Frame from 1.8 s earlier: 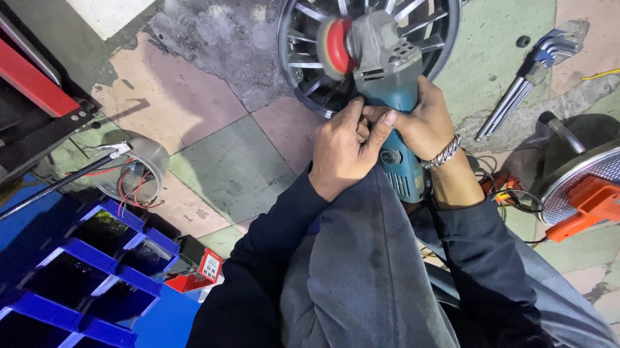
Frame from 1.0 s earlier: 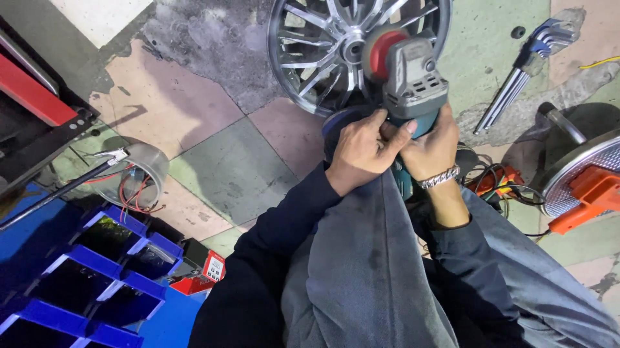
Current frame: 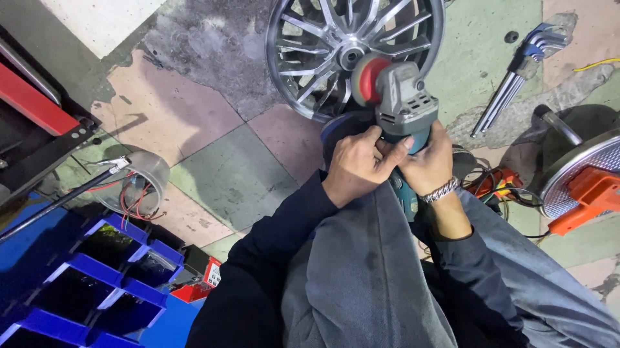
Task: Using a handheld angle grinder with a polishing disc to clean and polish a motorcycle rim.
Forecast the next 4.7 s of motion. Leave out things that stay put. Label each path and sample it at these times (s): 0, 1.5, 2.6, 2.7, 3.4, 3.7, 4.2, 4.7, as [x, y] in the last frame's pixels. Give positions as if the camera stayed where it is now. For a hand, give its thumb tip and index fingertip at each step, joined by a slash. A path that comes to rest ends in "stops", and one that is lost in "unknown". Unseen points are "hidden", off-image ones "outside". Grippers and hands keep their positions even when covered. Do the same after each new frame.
teal angle grinder with red brush: [407, 132] [409, 136] [437, 136] [432, 133] [441, 127] [443, 128] [442, 128] [435, 121]
left hand: [410, 145]/[381, 152] [413, 145]/[385, 148] [436, 154]/[406, 152] [433, 154]/[403, 151] [442, 144]/[411, 141] [445, 143]/[412, 140] [444, 143]/[411, 141] [437, 133]/[408, 138]
right hand: [392, 139]/[410, 128] [401, 140]/[410, 126] [426, 143]/[433, 140] [426, 139]/[432, 137] [433, 131]/[440, 129] [442, 131]/[445, 128] [439, 131]/[441, 127] [424, 124]/[435, 112]

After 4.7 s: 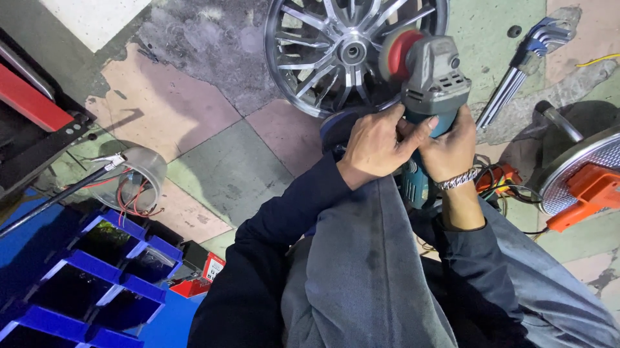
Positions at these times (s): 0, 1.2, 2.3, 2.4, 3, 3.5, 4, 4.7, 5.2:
teal angle grinder with red brush: [433, 114] [428, 111] [456, 104] [456, 105] [459, 101] [481, 106] [447, 113] [444, 144] [433, 153]
silver spoked motorcycle rim: [356, 37] [356, 37] [356, 37] [356, 37] [356, 37] [356, 37] [333, 62] [365, 34] [367, 51]
left hand: [435, 127]/[405, 132] [422, 129]/[409, 137] [431, 111]/[439, 128] [430, 107]/[439, 126] [432, 104]/[443, 121] [306, 7]/outside [281, 47]/[275, 32] [292, 26]/outside [367, 160]/[338, 170]
right hand: [422, 118]/[433, 106] [412, 122]/[437, 108] [434, 117]/[468, 89] [438, 114]/[467, 91] [435, 114]/[471, 94] [454, 120]/[487, 105] [424, 127]/[446, 104] [422, 156]/[442, 128] [407, 164]/[433, 142]

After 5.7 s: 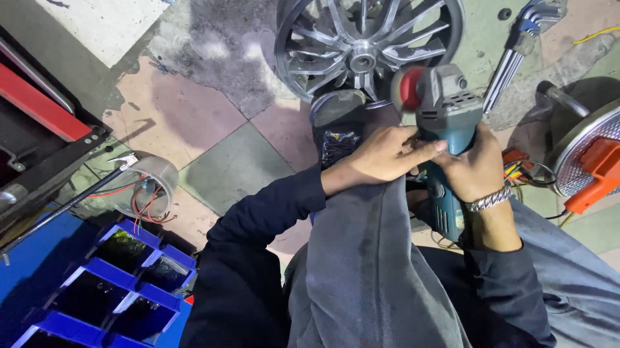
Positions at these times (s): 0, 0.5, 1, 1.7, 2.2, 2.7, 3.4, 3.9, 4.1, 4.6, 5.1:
teal angle grinder with red brush: [449, 141] [470, 107] [463, 99] [464, 96] [469, 97] [473, 131] [463, 120] [469, 96] [473, 99] [467, 95] [467, 95]
left hand: [440, 149]/[417, 160] [445, 126]/[449, 132] [432, 109]/[434, 130] [432, 108]/[436, 133] [434, 111]/[442, 124] [446, 139]/[439, 155] [429, 124]/[429, 136] [434, 115]/[435, 135] [438, 112]/[440, 134] [433, 107]/[437, 129] [433, 107]/[439, 126]
right hand: [430, 136]/[454, 132] [449, 133]/[488, 101] [435, 113]/[486, 86] [436, 113]/[488, 94] [439, 116]/[492, 92] [448, 142]/[486, 130] [491, 137]/[522, 121] [516, 122]/[567, 100] [444, 117]/[502, 91] [436, 114]/[491, 93] [437, 113]/[495, 92]

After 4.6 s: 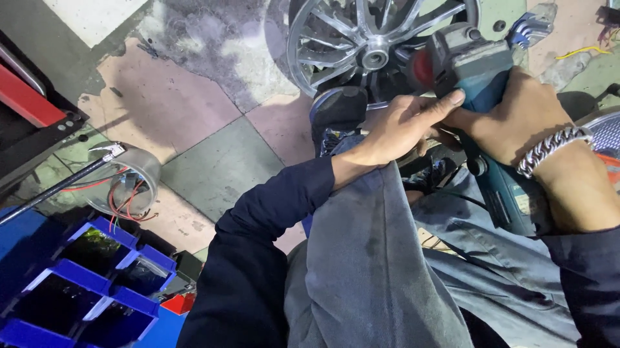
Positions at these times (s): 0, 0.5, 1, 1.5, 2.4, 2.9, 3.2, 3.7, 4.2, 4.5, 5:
teal angle grinder with red brush: [482, 97] [483, 97] [502, 123] [483, 100] [483, 94] [489, 100] [486, 98] [474, 104] [447, 106] [462, 110] [459, 113]
left hand: [454, 104]/[452, 129] [453, 104]/[454, 126] [472, 132]/[459, 156] [452, 110]/[446, 137] [450, 97]/[452, 127] [454, 106]/[447, 132] [452, 103]/[455, 127] [448, 112]/[430, 142] [446, 134]/[425, 112] [480, 128]/[449, 124] [481, 130]/[455, 114]
right hand: [449, 116]/[502, 98] [450, 114]/[506, 96] [470, 137]/[520, 120] [454, 118]/[510, 101] [452, 111]/[504, 90] [455, 119]/[510, 100] [456, 117]/[503, 99] [444, 121]/[491, 107] [420, 107]/[432, 104] [435, 107]/[440, 111] [431, 107]/[435, 109]

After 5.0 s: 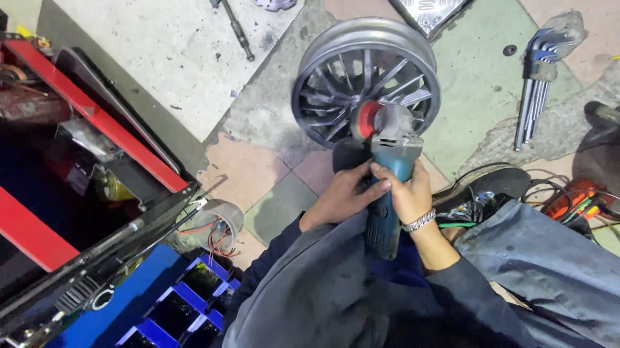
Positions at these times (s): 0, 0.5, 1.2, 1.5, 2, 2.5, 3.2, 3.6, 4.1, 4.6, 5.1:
teal angle grinder with red brush: [391, 168] [393, 164] [392, 166] [396, 166] [411, 167] [399, 156] [364, 146] [362, 137] [361, 128] [361, 136] [360, 135]
left hand: [388, 188]/[383, 171] [384, 189]/[381, 161] [383, 198]/[375, 156] [383, 203]/[378, 159] [390, 201]/[392, 177] [386, 194]/[384, 161] [358, 179]/[348, 140] [356, 166]/[350, 138] [356, 159]/[350, 137] [352, 160]/[349, 135] [353, 158]/[344, 144]
right hand: [368, 165]/[389, 161] [370, 166]/[391, 155] [366, 164]/[389, 157] [367, 168]/[398, 158] [375, 164]/[408, 155] [360, 158]/[398, 146] [336, 154]/[363, 137] [334, 143]/[361, 128] [336, 139]/[359, 123] [332, 145]/[359, 127] [332, 146]/[361, 128]

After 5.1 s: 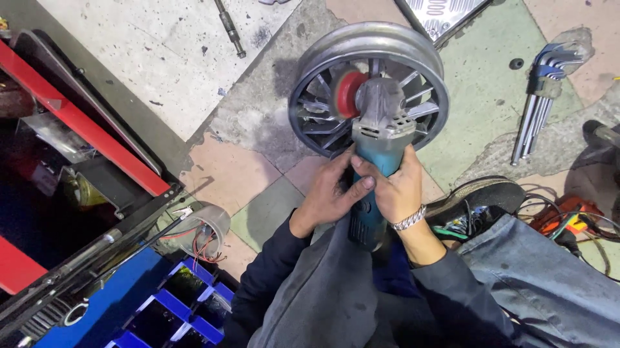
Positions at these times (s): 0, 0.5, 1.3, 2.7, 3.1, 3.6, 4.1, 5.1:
teal angle grinder with red brush: [379, 155] [376, 167] [357, 160] [353, 155] [352, 153] [392, 175] [376, 171] [364, 162]
left hand: [372, 180]/[362, 165] [368, 198]/[362, 180] [354, 192]/[349, 186] [343, 186]/[349, 182] [340, 187]/[350, 180] [380, 206]/[377, 181] [366, 202]/[365, 187] [354, 194]/[354, 181]
right hand: [349, 163]/[379, 144] [345, 175]/[375, 155] [325, 171]/[357, 153] [321, 169]/[357, 143] [323, 170]/[361, 139] [358, 183]/[399, 159] [346, 183]/[383, 158] [336, 176]/[372, 144]

